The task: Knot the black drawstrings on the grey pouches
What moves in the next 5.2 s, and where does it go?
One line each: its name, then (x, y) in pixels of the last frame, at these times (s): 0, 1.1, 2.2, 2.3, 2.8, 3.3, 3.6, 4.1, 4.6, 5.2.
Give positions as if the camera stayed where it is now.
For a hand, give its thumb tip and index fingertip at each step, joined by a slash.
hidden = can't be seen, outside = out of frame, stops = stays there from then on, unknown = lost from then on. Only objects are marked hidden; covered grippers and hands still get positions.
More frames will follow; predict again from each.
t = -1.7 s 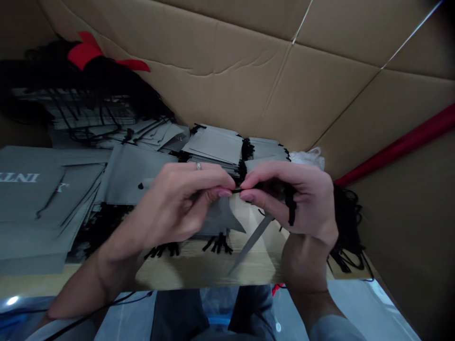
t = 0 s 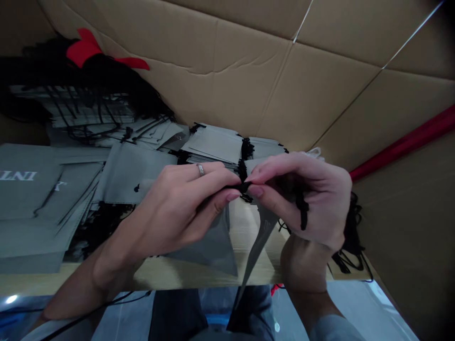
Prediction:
grey drawstring pouch: (210, 242) (208, 257) (197, 245) (197, 245) (197, 247) (197, 248) (198, 246) (209, 228) (209, 232) (209, 203)
grey INTEX drawstring pouch: (259, 242) (252, 249) (260, 245) (260, 243) (254, 238) (251, 236) (266, 246) (254, 241) (255, 241) (277, 231)
left hand: (237, 194)/(240, 196) (228, 190)/(221, 214) (235, 179)/(237, 179) (236, 179)/(240, 181) (241, 184)/(241, 182) (239, 183)/(241, 181) (238, 184)/(239, 178) (228, 188)/(231, 198) (226, 182)/(225, 197) (211, 189)/(213, 193)
right hand: (247, 186)/(254, 184) (231, 202)/(240, 196) (253, 199)/(262, 179) (252, 197)/(259, 176) (256, 189)/(256, 182) (254, 190)/(257, 181) (240, 208)/(250, 171) (233, 199)/(236, 187) (230, 192)/(237, 185) (243, 188)/(248, 171)

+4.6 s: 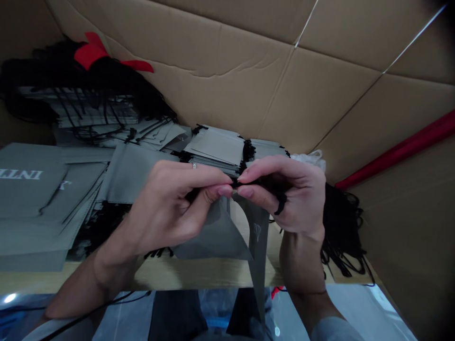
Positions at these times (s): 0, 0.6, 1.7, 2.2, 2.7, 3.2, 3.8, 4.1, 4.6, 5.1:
grey drawstring pouch: (213, 232) (212, 204) (197, 211) (197, 210) (197, 214) stops
grey INTEX drawstring pouch: (258, 242) (279, 233) (257, 262) (252, 262) (271, 235) (294, 228) (282, 253) (303, 246) (275, 249) (304, 229)
bunch of grey drawstring pouches: (269, 180) (269, 180) (269, 180) (269, 180) (271, 176) (270, 172) (272, 172) (254, 181) (245, 198) (244, 186)
grey INTEX drawstring pouch: hidden hidden hidden hidden hidden hidden hidden (291, 182) (278, 194) (269, 203)
left hand: (230, 184)/(228, 198) (213, 191)/(215, 194) (221, 182)/(217, 177) (220, 188)/(219, 180) (211, 175)/(206, 176) (219, 179)/(216, 177) (257, 205)/(265, 195) (258, 199)/(224, 200) (269, 188)/(230, 195) (239, 184)/(225, 197)
right hand: (234, 193)/(241, 186) (245, 189)/(250, 173) (225, 221)/(222, 221) (211, 226)/(216, 223) (237, 202)/(243, 199) (265, 178)/(272, 185) (258, 177)/(281, 207) (287, 182)/(312, 208) (241, 198)/(262, 206) (279, 181)/(294, 184)

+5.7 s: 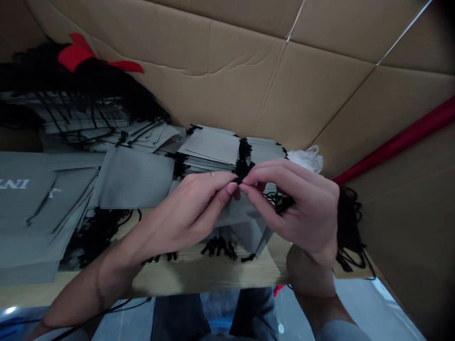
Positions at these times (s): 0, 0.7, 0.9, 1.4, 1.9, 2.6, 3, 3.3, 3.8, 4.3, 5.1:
grey INTEX drawstring pouch: (269, 232) (269, 237) (272, 241) (262, 238) (258, 240) (255, 250) (260, 239) (262, 238) (273, 247) (262, 244) (274, 239)
bunch of grey drawstring pouches: (227, 210) (228, 220) (229, 227) (219, 225) (219, 232) (212, 258) (222, 223) (222, 220) (217, 265) (222, 225) (229, 202)
left hand: (239, 186)/(233, 207) (239, 193)/(245, 190) (237, 192)/(246, 193) (229, 181)/(236, 191) (228, 190)/(245, 192) (229, 184)/(238, 192) (226, 185)/(244, 193) (239, 197)/(248, 198) (233, 185)/(239, 190) (231, 198)/(236, 197) (234, 178)/(242, 177)
right hand: (247, 187)/(246, 193) (254, 188)/(248, 192) (253, 190)/(248, 195) (245, 191)/(244, 188) (251, 189)/(247, 188) (244, 192)/(247, 192) (251, 188)/(242, 191) (253, 186)/(244, 192) (242, 187)/(247, 183) (246, 191)/(245, 188) (247, 184)/(256, 172)

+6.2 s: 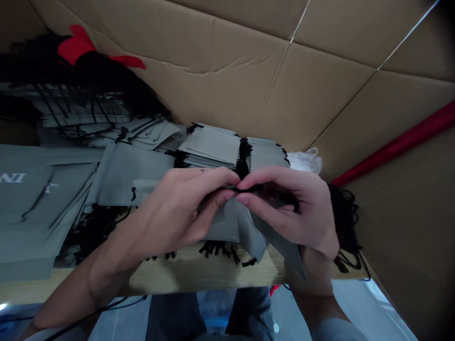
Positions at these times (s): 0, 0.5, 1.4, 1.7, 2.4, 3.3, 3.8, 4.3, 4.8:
grey INTEX drawstring pouch: (281, 242) (272, 247) (275, 247) (269, 241) (290, 249) (291, 253) (283, 254) (275, 214) (275, 237)
bunch of grey drawstring pouches: (217, 218) (204, 255) (207, 246) (194, 266) (230, 227) (243, 240) (246, 241) (226, 216) (209, 224)
left hand: (230, 192)/(238, 190) (232, 199)/(233, 209) (234, 201)/(226, 221) (234, 192)/(224, 214) (246, 189)/(237, 187) (216, 193)/(240, 198) (235, 186)/(242, 189) (240, 192)/(241, 196) (227, 197)/(222, 214)
right hand: (236, 198)/(238, 193) (240, 207)/(246, 204) (239, 208)/(244, 204) (239, 204)/(246, 196) (246, 191)/(251, 192) (251, 199)/(244, 202) (250, 188)/(255, 188) (240, 204)/(245, 185) (239, 206)/(248, 204)

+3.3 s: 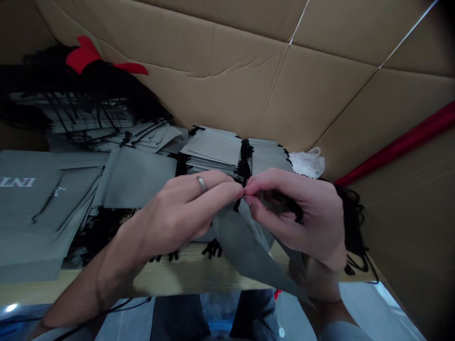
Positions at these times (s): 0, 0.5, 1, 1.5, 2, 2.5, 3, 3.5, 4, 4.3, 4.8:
grey INTEX drawstring pouch: (293, 254) (285, 255) (276, 215) (276, 238) (271, 233) (276, 239) (284, 244) (285, 249) (270, 246) (261, 236) (267, 239)
bunch of grey drawstring pouches: (245, 242) (248, 242) (228, 218) (211, 225) (214, 235) (254, 258) (234, 259) (218, 239) (209, 260) (194, 269) (230, 213)
left hand: (218, 194)/(242, 199) (236, 187)/(243, 191) (241, 193)/(243, 197) (228, 199)/(224, 216) (236, 195)/(236, 198) (240, 188)/(243, 183) (243, 194)/(242, 194) (222, 186)/(242, 194) (233, 184)/(238, 189) (262, 186)/(252, 179) (238, 181)/(241, 179)
right hand: (252, 200)/(246, 203) (252, 189)/(256, 190) (241, 205)/(245, 187) (241, 207)/(249, 205) (245, 195)/(256, 178) (253, 186)/(252, 189) (253, 194)/(247, 199) (250, 193)/(245, 195) (247, 186)/(249, 188) (258, 173)/(257, 174) (250, 183)/(247, 186)

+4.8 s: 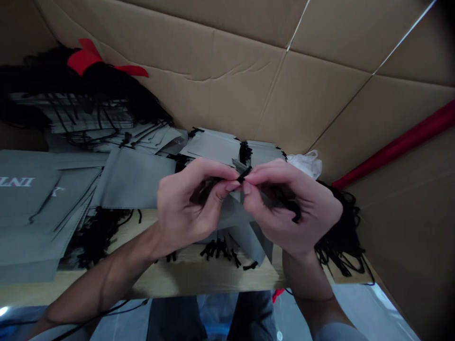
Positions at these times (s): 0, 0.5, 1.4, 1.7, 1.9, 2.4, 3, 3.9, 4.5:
grey INTEX drawstring pouch: (263, 239) (252, 231) (259, 229) (283, 234) (280, 237) (282, 239) (283, 240) (287, 243) (282, 247)
bunch of grey drawstring pouches: (227, 213) (213, 253) (203, 233) (201, 239) (201, 238) (203, 238) (206, 229) (208, 234) (206, 246)
left hand: (236, 182)/(239, 180) (257, 184)/(246, 179) (229, 194)/(218, 204) (238, 197)/(232, 198) (237, 197)/(237, 196) (234, 194)/(233, 202) (245, 200)/(252, 189) (239, 196)/(244, 190) (231, 193)/(239, 199)
right hand: (248, 185)/(245, 187) (253, 174)/(253, 175) (248, 201)/(250, 197) (249, 200)/(253, 180) (250, 193)/(252, 189) (251, 188)/(253, 192) (249, 188)/(254, 194) (249, 200)/(255, 188) (239, 201)/(242, 193)

